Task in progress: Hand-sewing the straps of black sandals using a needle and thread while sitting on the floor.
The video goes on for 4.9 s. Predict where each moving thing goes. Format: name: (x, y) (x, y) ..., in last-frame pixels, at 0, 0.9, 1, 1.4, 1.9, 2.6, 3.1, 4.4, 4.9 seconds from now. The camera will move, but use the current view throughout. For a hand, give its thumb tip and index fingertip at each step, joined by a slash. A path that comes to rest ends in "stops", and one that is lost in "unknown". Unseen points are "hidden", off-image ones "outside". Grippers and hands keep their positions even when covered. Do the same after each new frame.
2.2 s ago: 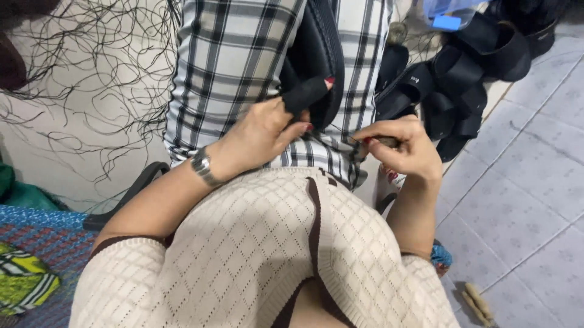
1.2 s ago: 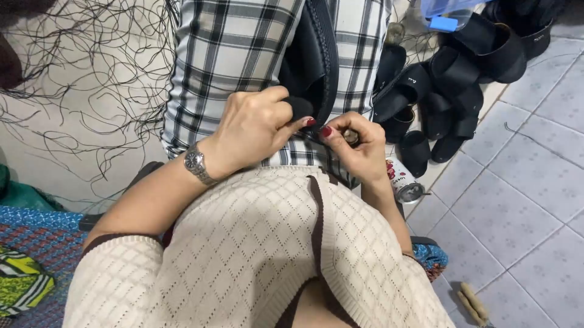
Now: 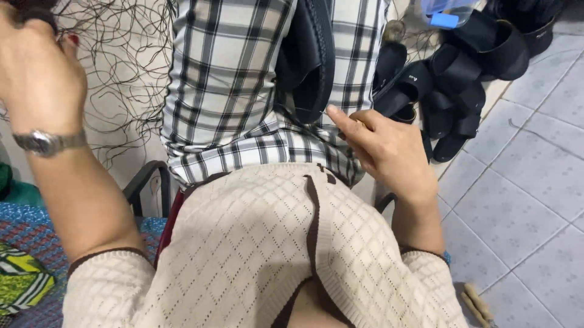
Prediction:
black slide sandal: (307, 55) (320, 49) (320, 46) (308, 45) (308, 45) (308, 51) stops
wooden-handled sewing awl: (354, 126) (350, 122) (348, 120) (335, 120) (338, 119) (366, 138) (320, 133) (324, 147) (355, 125)
black sewing thread: (287, 108) (292, 106) (293, 106) (296, 105) (310, 116) (327, 133) (297, 125) (305, 139) (288, 109)
left hand: (77, 25)/(50, 24) (316, 111)/(313, 84) (322, 106)/(311, 85) (307, 115)/(286, 102) (298, 121)/(300, 108) (320, 121)/(307, 111) (279, 115)/(264, 117) (302, 128)/(275, 131) (244, 91)/(197, 66)
right hand: (351, 133)/(332, 106) (354, 131)/(335, 108) (350, 129)/(332, 106) (336, 127)/(327, 110) (342, 118)/(334, 107) (340, 144)/(344, 143) (324, 131)/(321, 127) (314, 174)/(298, 168) (355, 137)/(329, 109)

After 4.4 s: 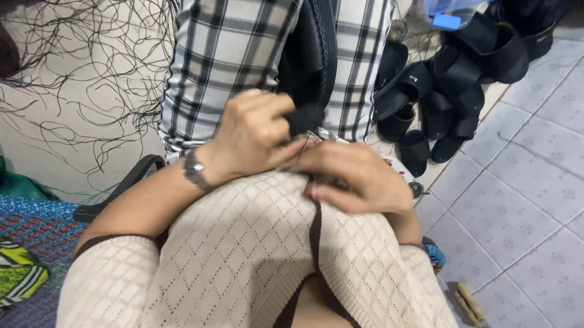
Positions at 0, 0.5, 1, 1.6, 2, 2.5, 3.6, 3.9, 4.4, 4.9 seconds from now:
black slide sandal: (308, 55) (308, 55) (321, 53) (313, 50) (313, 50) (324, 59) (318, 59) stops
wooden-handled sewing awl: (328, 150) (359, 129) (359, 123) (338, 121) (338, 122) (376, 146) (374, 134) (326, 135) (410, 134) (362, 139)
black sewing thread: (308, 141) (292, 110) (297, 110) (302, 111) (293, 153) (321, 121) (330, 136) (304, 133) (314, 132) (323, 131)
left hand: (305, 130)/(278, 132) (248, 91)/(201, 62) (319, 114)/(298, 104) (295, 124)/(272, 126) (296, 124)/(301, 107) (302, 136)/(311, 122) (310, 120)/(295, 118) (303, 119)/(300, 118) (276, 110)/(268, 95) (313, 106)/(284, 117)
right hand: (317, 177)/(301, 171) (357, 141)/(334, 113) (363, 137)/(337, 106) (340, 128)/(331, 116) (342, 123)/(333, 112) (384, 153)/(358, 131) (350, 140)/(346, 139) (310, 131)/(307, 126) (398, 120)/(409, 84) (332, 118)/(334, 128)

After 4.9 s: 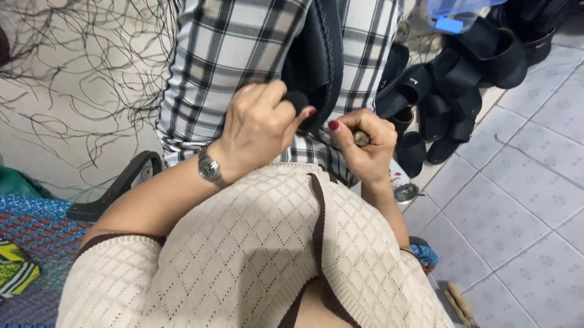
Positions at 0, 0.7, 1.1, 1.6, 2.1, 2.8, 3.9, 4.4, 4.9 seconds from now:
black slide sandal: (314, 60) (321, 50) (323, 40) (321, 32) (328, 31) (330, 25) (342, 42) (328, 30) (321, 41)
wooden-handled sewing awl: (360, 138) (390, 84) (371, 109) (376, 109) (377, 111) (356, 93) (390, 126) (404, 134) (416, 120)
black sewing thread: (321, 130) hidden hidden hidden (320, 92) hidden (347, 105) (353, 119) (372, 108)
left hand: (312, 105)/(282, 116) (264, 83)/(239, 43) (314, 114)/(316, 110) (118, 0)/(99, 7) (317, 105)/(318, 62) (333, 98)/(309, 66) (319, 124)/(331, 92) (326, 110)/(327, 75) (337, 130)/(297, 114)
right hand: (331, 117)/(332, 127) (356, 87)/(362, 55) (347, 102)/(355, 73) (367, 122)/(355, 91) (369, 118)/(349, 89) (353, 104)/(343, 85) (386, 137)/(378, 105) (366, 133)/(371, 124) (398, 114)/(401, 117)

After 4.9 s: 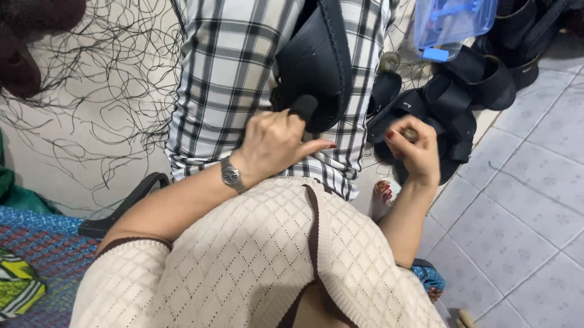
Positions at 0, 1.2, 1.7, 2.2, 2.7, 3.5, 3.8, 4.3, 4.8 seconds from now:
black slide sandal: (315, 64) (302, 70) (297, 74) (295, 76) (290, 77) (290, 80) (298, 77) (298, 77) (299, 71)
wooden-handled sewing awl: (408, 134) (323, 132) (319, 131) (313, 124) (311, 128) (296, 127) (313, 118) (314, 120) (310, 130)
black sewing thread: (365, 123) hidden hidden hidden hidden hidden hidden (271, 134) (294, 138)
left hand: (332, 142)/(295, 129) (293, 134)/(263, 148) (293, 139)/(268, 147) (292, 139)/(267, 146) (287, 140)/(260, 153) (279, 144)/(255, 157) (265, 146)/(260, 155) (254, 139)/(262, 135) (289, 129)/(271, 125)
right hand: (391, 129)/(394, 132) (317, 135)/(304, 116) (314, 129)/(300, 113) (305, 124)/(297, 103) (311, 131)/(297, 103) (296, 123)/(274, 103) (310, 123)/(294, 97) (312, 119)/(291, 93) (305, 128)/(302, 105)

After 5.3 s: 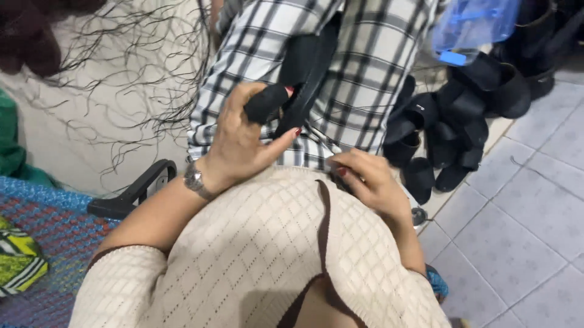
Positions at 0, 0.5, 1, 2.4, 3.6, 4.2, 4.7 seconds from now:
black slide sandal: (307, 71) (319, 62) (317, 61) (315, 71) (311, 62) stops
wooden-handled sewing awl: (339, 166) (369, 133) (383, 130) (424, 146) (329, 131) (313, 119) (314, 115)
black sewing thread: (318, 137) (328, 125) (331, 131) (347, 128) hidden hidden (285, 111)
left hand: (295, 122)/(286, 88) (310, 119)/(301, 89) (311, 123)/(305, 83) (137, 38)/(102, 8) (312, 127)/(278, 131) (299, 124)/(277, 129) (276, 125)/(272, 116)
right hand: (348, 164)/(337, 155) (339, 131)/(341, 130) (353, 136)/(364, 116) (406, 147)/(423, 123) (329, 132)/(321, 107) (314, 118)/(303, 91) (312, 117)/(307, 87)

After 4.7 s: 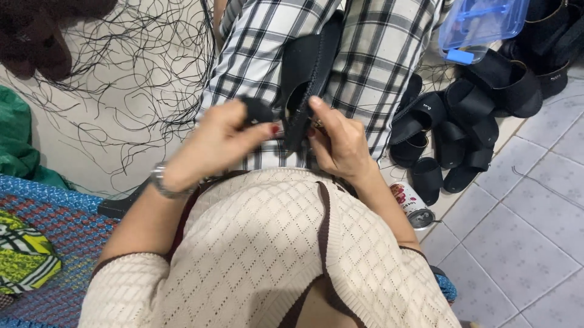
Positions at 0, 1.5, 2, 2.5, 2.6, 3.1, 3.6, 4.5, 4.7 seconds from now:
black slide sandal: (308, 75) (320, 79) (319, 68) (299, 69) (303, 69) (231, 89) (263, 86) (352, 67) (382, 82)
wooden-handled sewing awl: (317, 123) (372, 189) (384, 160) (476, 128) (462, 124) (418, 79) (418, 89) stops
black sewing thread: (285, 123) hidden (325, 131) hidden hidden hidden hidden hidden hidden
left hand: (276, 138)/(273, 127) (301, 127)/(290, 107) (295, 126)/(291, 81) (287, 135)/(288, 96) (287, 133)/(290, 96) (183, 128)/(179, 81) (181, 130)/(175, 104) (336, 44)/outside (376, 90)/(375, 72)
right hand: (313, 127)/(307, 98) (370, 161)/(365, 137) (339, 152)/(336, 138) (418, 110)/(428, 87) (417, 110)/(431, 86) (397, 82)/(402, 73) (367, 63)/(378, 58) (362, 75)/(374, 62) (370, 72)/(373, 69)

